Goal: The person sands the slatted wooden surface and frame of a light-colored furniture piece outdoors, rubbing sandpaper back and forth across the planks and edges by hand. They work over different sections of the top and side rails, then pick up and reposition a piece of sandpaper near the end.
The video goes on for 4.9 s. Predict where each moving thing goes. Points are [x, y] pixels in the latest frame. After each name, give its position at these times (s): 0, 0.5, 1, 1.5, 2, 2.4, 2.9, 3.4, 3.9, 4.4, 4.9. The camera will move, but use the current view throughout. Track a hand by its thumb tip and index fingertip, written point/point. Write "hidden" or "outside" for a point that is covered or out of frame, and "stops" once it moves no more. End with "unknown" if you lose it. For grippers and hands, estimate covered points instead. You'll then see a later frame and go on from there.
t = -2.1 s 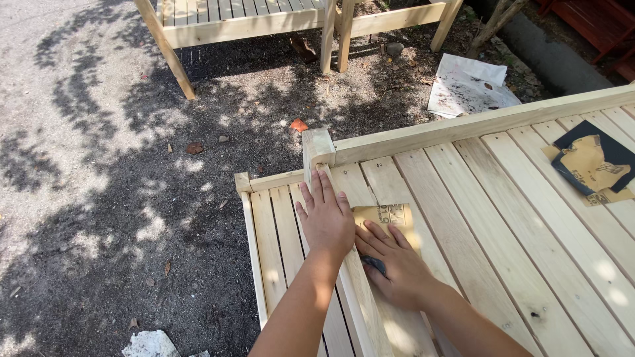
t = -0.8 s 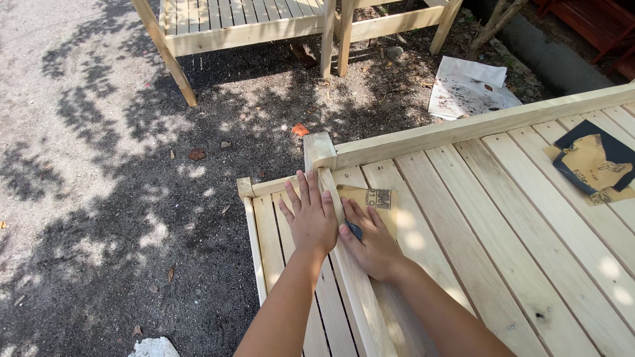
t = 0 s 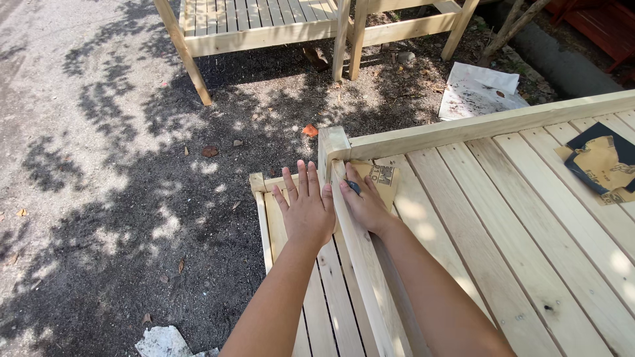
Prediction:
folded tan sandpaper sheet: [370, 185] [377, 204] [403, 251] [381, 197] [390, 197] [415, 248] [392, 183] [401, 207] [426, 297] [431, 293] [408, 238]
left hand: [326, 188]/[308, 165] [322, 188]/[306, 166] [337, 185]/[321, 163] [341, 188]/[325, 166] [358, 195]/[338, 172] [360, 192]/[338, 170] [360, 190]/[339, 167] [360, 190]/[339, 168] [350, 210]/[329, 191] [352, 229]/[336, 205] [364, 240]/[346, 212]
right hand: [337, 179]/[345, 159] [340, 202]/[349, 171] [381, 272]/[373, 241] [353, 207]/[351, 181] [359, 211]/[361, 179] [383, 269]/[384, 229] [355, 191]/[359, 164] [366, 224]/[366, 192] [398, 313]/[384, 280] [400, 301]/[393, 266] [371, 244]/[370, 217]

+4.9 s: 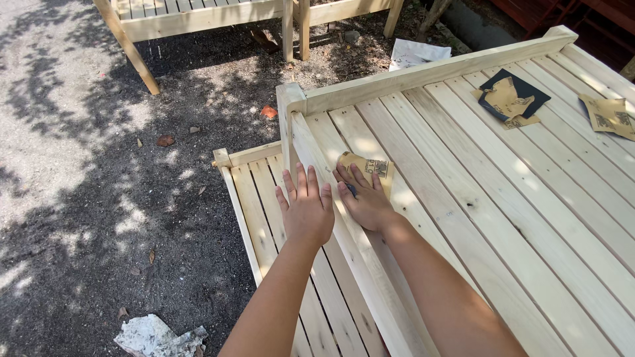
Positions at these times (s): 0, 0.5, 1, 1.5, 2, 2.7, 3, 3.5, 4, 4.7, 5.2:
folded tan sandpaper sheet: [364, 178] [363, 181] [384, 224] [362, 181] [361, 179] [362, 174] [370, 200] [356, 161] [380, 216] [386, 220] [365, 187]
left hand: [327, 184]/[309, 166] [335, 172]/[315, 151] [331, 180]/[311, 162] [327, 187]/[307, 169] [332, 180]/[313, 162] [336, 178]/[316, 160] [331, 177]/[312, 160] [331, 179]/[311, 162] [335, 174]/[317, 157] [345, 169]/[328, 151] [336, 172]/[319, 154]
right hand: [334, 186]/[330, 166] [334, 194]/[329, 166] [369, 247]/[352, 222] [338, 193]/[331, 171] [337, 191]/[329, 169] [335, 184]/[330, 161] [352, 219]/[342, 191] [326, 170]/[322, 149] [361, 235]/[351, 206] [362, 239]/[354, 209] [338, 202]/[336, 167]

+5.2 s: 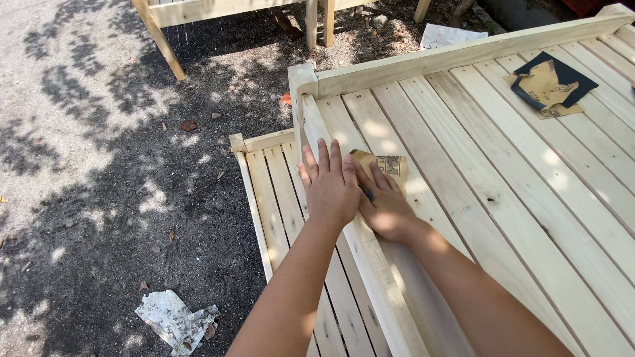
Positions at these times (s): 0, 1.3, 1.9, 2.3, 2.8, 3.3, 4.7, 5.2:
folded tan sandpaper sheet: [377, 177] [437, 205] [467, 206] [439, 221] [424, 238] [437, 234] [466, 280] [471, 288]
left hand: [348, 159]/[332, 141] [396, 170]/[396, 148] [413, 183]/[427, 159] [416, 179]/[434, 158] [408, 182]/[431, 165] [404, 184]/[428, 168] [408, 168]/[423, 155] [396, 166]/[418, 157]
right hand: [347, 190]/[348, 155] [395, 190]/[423, 174] [424, 179]/[459, 172] [399, 206]/[427, 198] [388, 213]/[424, 207] [399, 212]/[436, 210] [433, 230]/[475, 242] [448, 233]/[494, 256]

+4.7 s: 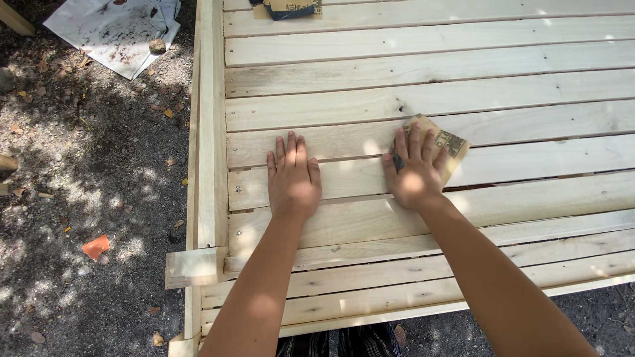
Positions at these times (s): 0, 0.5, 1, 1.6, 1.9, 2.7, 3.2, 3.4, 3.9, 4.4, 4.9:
folded tan sandpaper sheet: [429, 152] [437, 152] [435, 150] [423, 153] [392, 134] [393, 174] [386, 166] [377, 158] [378, 167] [377, 169] [372, 163]
left hand: [313, 155]/[299, 133] [303, 165]/[297, 138] [297, 160]/[285, 135] [297, 158]/[281, 132] [299, 158]/[282, 132] [299, 159]/[281, 133] [304, 162]/[289, 134] [346, 185]/[352, 143] [361, 206]/[367, 163] [364, 200]/[365, 169] [361, 191]/[366, 162]
right hand: [377, 157]/[395, 128] [387, 147]/[412, 120] [386, 150]/[406, 123] [379, 168]/[396, 135] [353, 152]/[364, 120] [363, 197]/[362, 163] [363, 194]/[355, 164] [362, 191]/[344, 178] [378, 208]/[362, 192] [372, 205]/[367, 164] [381, 199]/[366, 167]

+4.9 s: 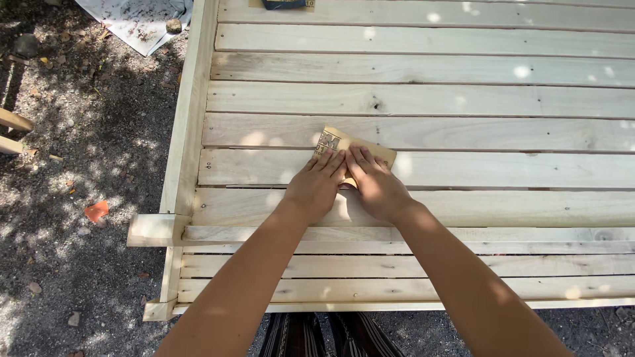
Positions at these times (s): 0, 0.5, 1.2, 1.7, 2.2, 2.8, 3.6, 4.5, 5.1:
folded tan sandpaper sheet: [352, 158] [348, 172] [346, 154] [346, 165] [347, 182] [348, 170] [350, 184] [346, 177] [346, 169]
left hand: [338, 183]/[346, 156] [332, 201]/[337, 175] [334, 179]/[346, 151] [343, 187]/[349, 158] [349, 203]/[348, 170] [354, 194]/[354, 161] [347, 211]/[349, 179] [344, 201]/[346, 170] [340, 194]/[346, 163]
right hand: [359, 194]/[347, 161] [358, 193]/[347, 168] [367, 189]/[348, 165] [366, 188]/[347, 167] [367, 192]/[350, 169] [362, 188]/[349, 165] [365, 202]/[353, 180] [365, 196]/[348, 173] [365, 189]/[347, 166]

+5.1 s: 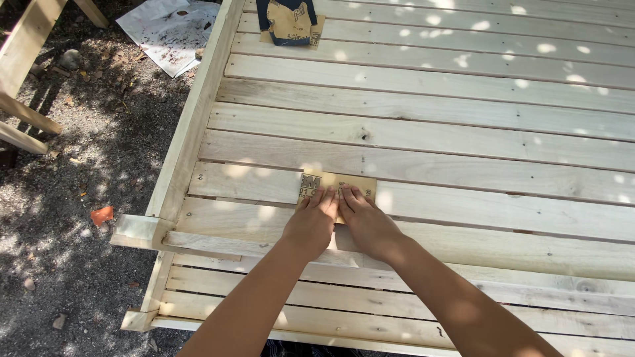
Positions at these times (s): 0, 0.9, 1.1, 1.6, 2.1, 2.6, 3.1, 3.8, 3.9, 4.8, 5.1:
folded tan sandpaper sheet: [336, 195] [331, 200] [321, 174] [307, 174] [306, 175] [305, 182] [302, 187] [297, 181] [294, 170] [274, 169] [262, 191]
left hand: [329, 219]/[337, 190] [322, 221]/[330, 192] [316, 195]/[323, 169] [299, 195]/[308, 171] [295, 199]/[304, 175] [293, 206]/[302, 182] [288, 213]/[297, 188] [291, 207]/[294, 179] [284, 189]/[293, 165] [262, 190]/[269, 166] [250, 212]/[255, 189]
right hand: [353, 216]/[338, 192] [342, 218]/[326, 194] [333, 198]/[319, 173] [318, 200]/[306, 172] [320, 203]/[305, 177] [320, 212]/[307, 186] [316, 213]/[302, 188] [306, 205]/[293, 180] [301, 194]/[289, 170] [280, 194]/[269, 173] [268, 207]/[253, 186]

